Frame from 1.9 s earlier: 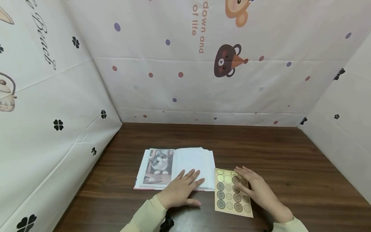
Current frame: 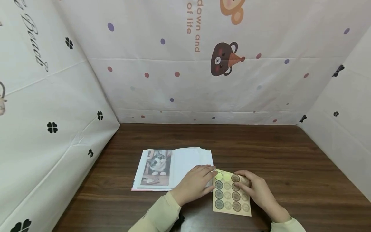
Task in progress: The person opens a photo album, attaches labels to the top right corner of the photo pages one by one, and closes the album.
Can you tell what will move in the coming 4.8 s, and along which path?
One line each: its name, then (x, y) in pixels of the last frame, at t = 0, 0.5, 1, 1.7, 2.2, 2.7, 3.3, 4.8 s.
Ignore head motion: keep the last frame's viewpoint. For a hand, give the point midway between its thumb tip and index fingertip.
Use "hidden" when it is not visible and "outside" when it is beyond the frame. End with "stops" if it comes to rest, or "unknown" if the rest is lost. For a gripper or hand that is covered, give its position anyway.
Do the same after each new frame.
round brown sticker: (235, 179) (234, 180) (232, 180) (231, 180) (230, 180) (231, 180) (231, 182) (235, 186)
left hand: (218, 181) (223, 177) (222, 179) (229, 181) (229, 182) (229, 182) (229, 183) (226, 201)
right hand: (237, 181) (235, 183) (237, 183) (237, 184) (235, 183) (234, 183) (234, 184) (235, 190)

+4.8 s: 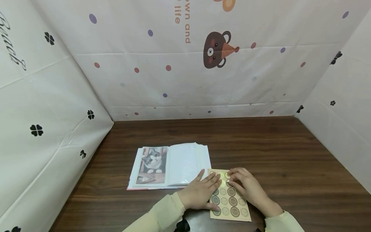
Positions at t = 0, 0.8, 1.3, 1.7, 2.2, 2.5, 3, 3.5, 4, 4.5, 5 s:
round brown sticker: (231, 182) (234, 180) (234, 179) (233, 178) (233, 178) (233, 177) (232, 176) (223, 173) (196, 161) (171, 152) (163, 153)
right hand: (231, 186) (234, 183) (233, 183) (234, 182) (234, 182) (234, 182) (234, 180) (227, 174) (200, 160) (175, 152) (166, 153)

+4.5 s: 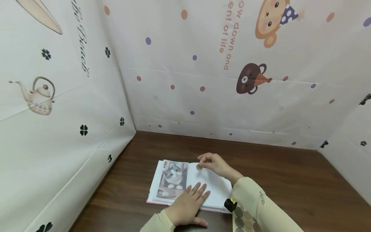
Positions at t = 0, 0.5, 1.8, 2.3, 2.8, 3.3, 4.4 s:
round brown sticker: (199, 168) (188, 167) (186, 168) (185, 168) (184, 168) (185, 169) (188, 168)
right hand: (201, 167) (190, 167) (187, 169) (187, 168) (188, 169) (188, 170) (218, 182)

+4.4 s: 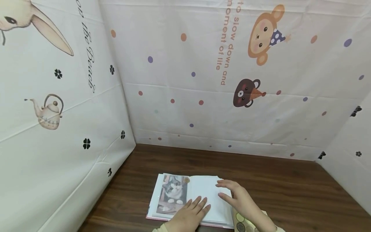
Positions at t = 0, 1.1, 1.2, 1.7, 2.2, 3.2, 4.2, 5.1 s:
photo album sleeve page: (203, 195) (203, 195) (203, 195) (203, 195) (204, 195) (203, 194) (203, 191) (199, 188)
right hand: (218, 192) (223, 210) (222, 212) (222, 212) stops

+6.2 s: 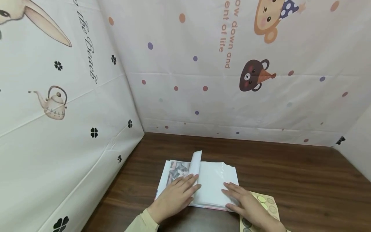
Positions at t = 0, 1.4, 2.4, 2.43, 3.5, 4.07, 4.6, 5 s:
photo album sleeve page: (195, 169) (182, 178) stops
left hand: (198, 194) (180, 191) (179, 201) (180, 201) (195, 201) (225, 203) (229, 209) (230, 212)
right hand: (225, 201) (225, 200) (226, 200) (226, 200) (227, 201) (229, 197) (240, 185) (250, 185)

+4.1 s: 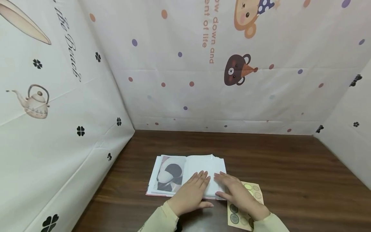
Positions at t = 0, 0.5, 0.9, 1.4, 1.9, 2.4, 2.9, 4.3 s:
left hand: (213, 193) (217, 198) (218, 201) unknown
right hand: (216, 187) (226, 175) (235, 174) (255, 180) (258, 188) (256, 191) (256, 192) (253, 191)

